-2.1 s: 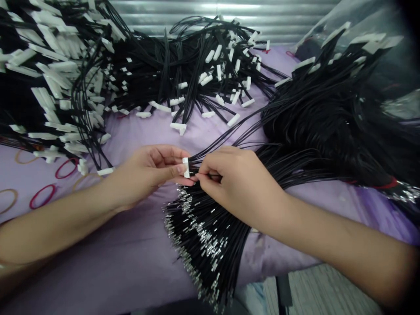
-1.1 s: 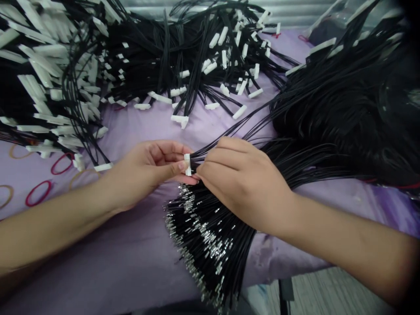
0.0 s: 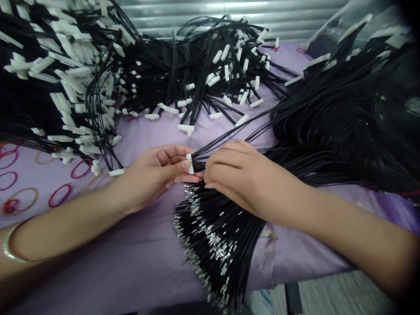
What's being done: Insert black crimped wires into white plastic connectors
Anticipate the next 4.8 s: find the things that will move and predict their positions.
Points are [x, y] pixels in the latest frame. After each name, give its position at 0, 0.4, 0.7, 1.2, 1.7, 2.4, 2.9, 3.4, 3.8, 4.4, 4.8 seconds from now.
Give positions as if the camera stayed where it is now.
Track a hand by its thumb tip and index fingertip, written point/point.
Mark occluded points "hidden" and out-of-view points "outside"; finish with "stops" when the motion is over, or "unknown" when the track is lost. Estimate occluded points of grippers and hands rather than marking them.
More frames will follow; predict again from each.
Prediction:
white plastic connector with black wires: [190, 164] [191, 166] [190, 167] [190, 169] [191, 170] [193, 169] [191, 169] [192, 159] [194, 146] [189, 156] [189, 156]
black crimped wire: [203, 175] [202, 167] [202, 163] [210, 170] [203, 174] [204, 172] [199, 171] hidden hidden hidden hidden
left hand: [197, 166]/[196, 157] [196, 168]/[198, 160] [198, 167]/[200, 162] [195, 166]/[198, 161] [199, 169]/[201, 163] [199, 171]/[201, 164] [199, 168]/[199, 164] [194, 163]/[201, 142] [208, 155]/[203, 144] [198, 154]/[197, 158] [195, 160]/[197, 159]
right hand: [208, 184]/[206, 184] [211, 173]/[208, 177] [209, 168]/[205, 159] [216, 167]/[215, 173] [209, 176]/[208, 177] [209, 175]/[207, 177] [203, 174]/[204, 177] [212, 189]/[207, 184] [210, 192]/[213, 194] [215, 184]/[210, 187] [211, 182]/[205, 186]

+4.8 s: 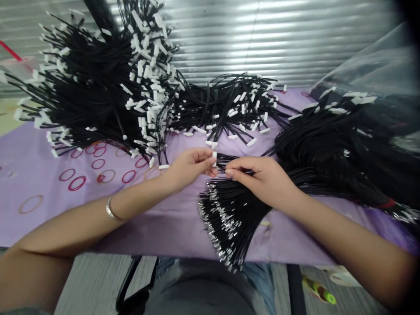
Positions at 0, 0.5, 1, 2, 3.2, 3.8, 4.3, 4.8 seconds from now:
white plastic connector with black wires: [215, 159] [212, 169] [213, 169] [213, 169] [214, 171] stops
left hand: [219, 162]/[219, 162] [217, 169]/[219, 171] [218, 171]/[220, 174] [218, 171]/[220, 174] [217, 172]/[220, 176] [217, 174]/[222, 174] stops

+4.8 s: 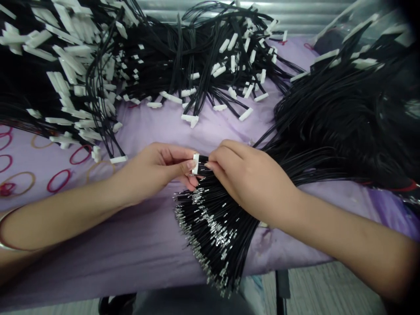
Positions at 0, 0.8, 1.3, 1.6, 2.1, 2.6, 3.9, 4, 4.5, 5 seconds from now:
left hand: [201, 169]/[209, 168] [200, 166]/[205, 167] [200, 168]/[205, 168] [200, 166]/[204, 167] [200, 166]/[206, 167] [200, 165]/[204, 169] [199, 165]/[205, 162] [198, 165]/[204, 164] stops

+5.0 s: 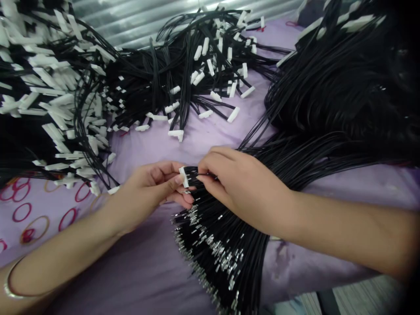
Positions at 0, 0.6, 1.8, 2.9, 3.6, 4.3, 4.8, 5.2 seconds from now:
black crimped wire: [198, 175] [198, 177] [197, 184] [196, 174] [192, 174] [196, 184] [194, 180] [197, 178]
left hand: [192, 181]/[195, 178] [193, 182]/[194, 180] [190, 177]/[191, 177] [189, 178]/[195, 181] [191, 179]/[193, 180] [187, 178]/[192, 180] [187, 178]/[192, 180] [185, 174]/[191, 172]
right hand: [207, 177]/[202, 179] [204, 179]/[205, 182] [203, 185]/[198, 186] [204, 173]/[203, 180] [198, 177]/[198, 176] [201, 183]/[202, 186] [204, 188]/[203, 191] [202, 181]/[200, 182]

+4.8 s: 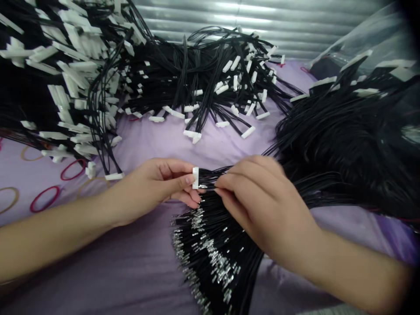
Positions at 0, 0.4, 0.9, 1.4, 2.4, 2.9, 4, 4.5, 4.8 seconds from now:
black crimped wire: [215, 187] [211, 184] [212, 182] stops
right hand: [226, 197]/[219, 200] [217, 189]/[212, 189] [217, 186]/[215, 189] [218, 184]/[215, 185] [219, 188]/[215, 186] [220, 186]/[220, 190] [221, 188]/[221, 196] [220, 187]/[221, 200] [219, 185]/[217, 189]

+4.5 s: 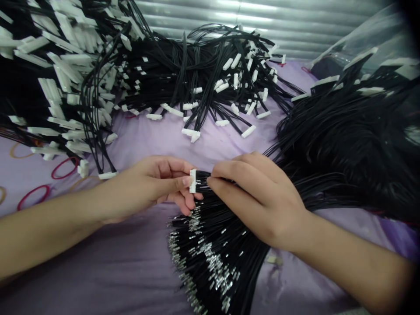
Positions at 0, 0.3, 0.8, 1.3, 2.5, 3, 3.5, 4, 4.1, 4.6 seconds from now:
black crimped wire: [208, 179] [209, 180] [210, 184] [203, 185] [211, 186] [208, 188] [214, 175] [219, 175] [217, 172] [253, 146]
left hand: [199, 184]/[201, 189] [198, 185]/[202, 190] [199, 187]/[203, 190] [202, 190]/[209, 186] [202, 188]/[207, 185] [202, 188]/[205, 189] [202, 179]/[204, 183] [201, 182]/[204, 185] [201, 184]/[202, 185] [200, 183]/[202, 181]
right hand: [219, 187]/[220, 200] [218, 185]/[216, 189] [216, 189]/[212, 188] [206, 192]/[207, 195] [215, 187]/[214, 192] [213, 189]/[212, 193] [220, 181]/[214, 182] [227, 181]/[216, 167] [224, 183]/[218, 173] [261, 150]/[247, 147]

